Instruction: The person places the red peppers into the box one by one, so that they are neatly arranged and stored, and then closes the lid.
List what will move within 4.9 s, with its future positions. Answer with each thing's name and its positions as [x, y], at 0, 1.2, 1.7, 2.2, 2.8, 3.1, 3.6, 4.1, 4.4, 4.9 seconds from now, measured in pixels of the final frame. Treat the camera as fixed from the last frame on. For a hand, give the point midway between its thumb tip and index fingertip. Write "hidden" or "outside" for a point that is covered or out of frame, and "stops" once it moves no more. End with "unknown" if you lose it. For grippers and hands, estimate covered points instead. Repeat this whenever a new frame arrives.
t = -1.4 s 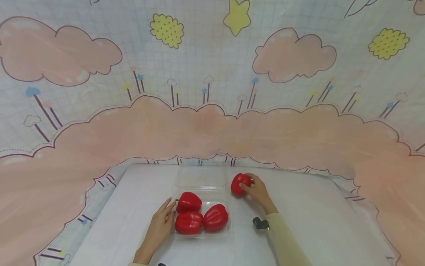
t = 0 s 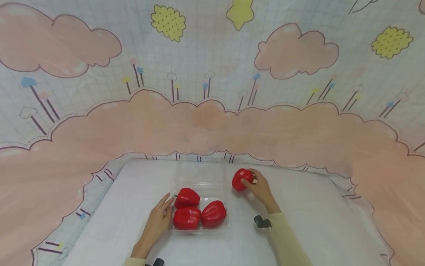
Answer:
red bell pepper: [242, 180] [243, 176] [243, 176] [242, 178] [243, 179] [243, 179] [241, 181] [228, 185] [220, 187] [215, 190]
right hand: [240, 175] [241, 171] [241, 172] [240, 174] [240, 175] [240, 176] [237, 176] [225, 181] [218, 183] [210, 185]

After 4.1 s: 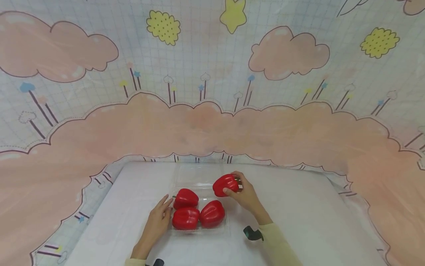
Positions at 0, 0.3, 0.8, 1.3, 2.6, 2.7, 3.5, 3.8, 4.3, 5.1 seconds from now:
red bell pepper: [226, 185] [218, 187] [215, 187] [212, 192] [214, 199] stops
right hand: [222, 181] [215, 183] [208, 186] [206, 190] [214, 181] [217, 177] [219, 170] [219, 172] [220, 169] [222, 166]

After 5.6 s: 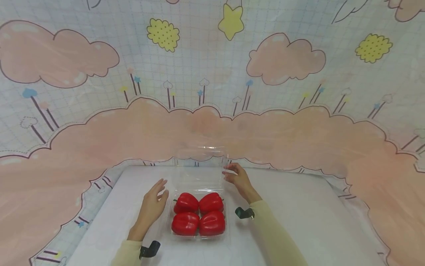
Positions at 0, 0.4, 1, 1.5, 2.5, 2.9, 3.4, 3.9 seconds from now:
clear plastic clamshell box: [199, 209] [199, 209] [198, 209] [199, 209] [202, 199] stops
left hand: [163, 185] [163, 156] [165, 157] [162, 180] [169, 206] [169, 209] [169, 210] [166, 204]
right hand: [222, 172] [222, 174] [222, 170] [225, 176] [224, 203] [225, 206] [226, 205] [228, 202]

